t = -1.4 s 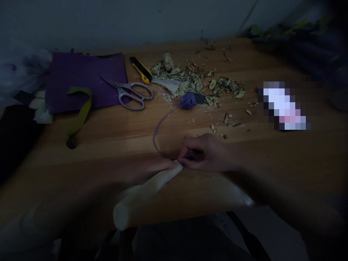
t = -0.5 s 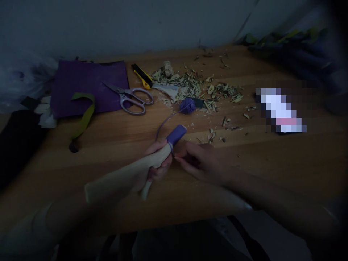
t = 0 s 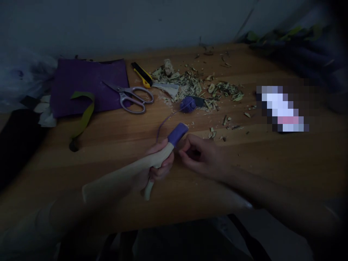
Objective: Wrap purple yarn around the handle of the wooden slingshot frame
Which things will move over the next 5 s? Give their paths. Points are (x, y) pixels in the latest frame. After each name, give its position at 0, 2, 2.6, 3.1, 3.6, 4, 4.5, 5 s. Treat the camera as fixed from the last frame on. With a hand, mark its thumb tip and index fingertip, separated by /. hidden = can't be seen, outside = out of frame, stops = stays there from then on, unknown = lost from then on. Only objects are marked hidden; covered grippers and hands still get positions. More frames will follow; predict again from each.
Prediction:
wooden slingshot frame with yarn-wrapped handle: (156, 159) (166, 187) (161, 168) (157, 167) (160, 190) (163, 212) (164, 195) (163, 179)
left hand: (166, 139)/(163, 165) (180, 169)/(177, 188) (173, 154)/(171, 173) (163, 158)/(163, 172) (179, 190)/(171, 199) (178, 218)/(160, 216) (180, 193)/(166, 200) (177, 173)/(171, 185)
right hand: (180, 155)/(187, 156) (188, 173)/(191, 171) (188, 161)/(191, 163) (180, 158)/(186, 160) (180, 172)/(181, 171) (180, 192)/(176, 195) (183, 180)/(183, 179) (191, 165)/(189, 168)

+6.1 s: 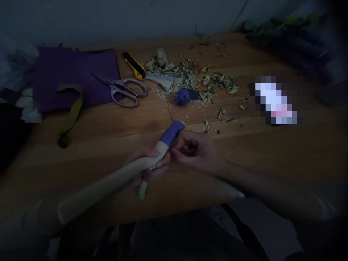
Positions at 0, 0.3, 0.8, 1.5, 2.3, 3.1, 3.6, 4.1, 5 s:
wooden slingshot frame with yarn-wrapped handle: (150, 161) (149, 164) (148, 182) (155, 201) (167, 175) (152, 176) (150, 176) (157, 195) hidden
left hand: (160, 152)/(159, 166) (161, 155)/(162, 166) (164, 172)/(157, 192) (173, 200)/(162, 213) (175, 166)/(167, 176) (164, 158)/(165, 177) (162, 162)/(161, 182) (178, 184)/(170, 198) unknown
right hand: (173, 153)/(179, 156) (169, 154)/(181, 153) (173, 168)/(176, 163) (173, 177)/(172, 179) (176, 158)/(180, 159) (170, 157)/(182, 159) (170, 158)/(177, 156) (173, 170)/(173, 166) (181, 169)/(185, 167)

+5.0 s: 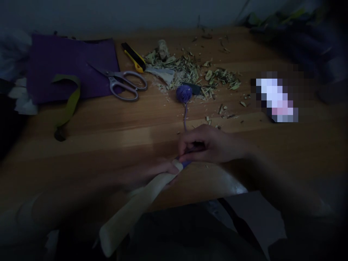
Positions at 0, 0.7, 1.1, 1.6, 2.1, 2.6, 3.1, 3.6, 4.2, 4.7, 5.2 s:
wooden slingshot frame with yarn-wrapped handle: hidden (156, 160) (150, 147) (151, 153) (163, 135) (153, 135) (154, 139) (154, 137) (158, 143) (162, 143) (160, 140)
right hand: (182, 163)/(185, 161) (178, 154)/(185, 158) (168, 143)/(171, 146) (166, 149)/(164, 146) (174, 131)/(184, 139) (171, 133)/(176, 131) (170, 135)/(181, 140) (171, 133)/(177, 135) (175, 139)/(174, 141) (179, 144)/(186, 143) (182, 142)/(187, 142)

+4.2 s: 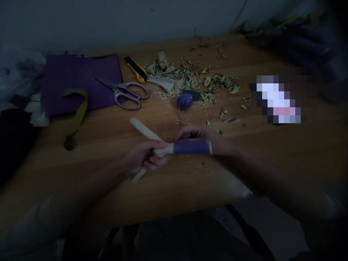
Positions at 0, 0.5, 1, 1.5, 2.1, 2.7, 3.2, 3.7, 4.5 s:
wooden slingshot frame with yarn-wrapped handle: (160, 150) (165, 150) (162, 146) (160, 146) (158, 145) (155, 144) (155, 145) (164, 157) (159, 149)
left hand: (167, 145)/(164, 157) (180, 151)/(171, 155) (178, 147)/(170, 151) (175, 145)/(169, 149) (166, 138)/(161, 152) (161, 134)/(159, 148) (161, 133)/(168, 147) (176, 158)/(168, 161) (170, 148)/(167, 148)
right hand: (177, 146)/(176, 147) (181, 150)/(188, 149) (184, 148)/(189, 147) (184, 150)/(188, 151) (178, 148)/(184, 154) (174, 145)/(178, 150) (170, 144)/(178, 148) (175, 154)/(176, 155) (180, 147)/(184, 151)

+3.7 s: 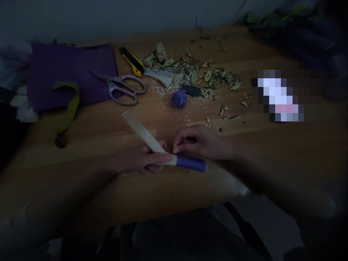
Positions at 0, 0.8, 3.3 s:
wooden slingshot frame with yarn-wrapped handle: (162, 156) (156, 147) hidden
ball of purple yarn: (179, 99) (179, 99) (235, 120)
left hand: (174, 157)/(166, 159) (168, 146)/(165, 146) unknown
right hand: (173, 152)/(174, 153) (179, 145)/(183, 149) (243, 63)/(231, 74)

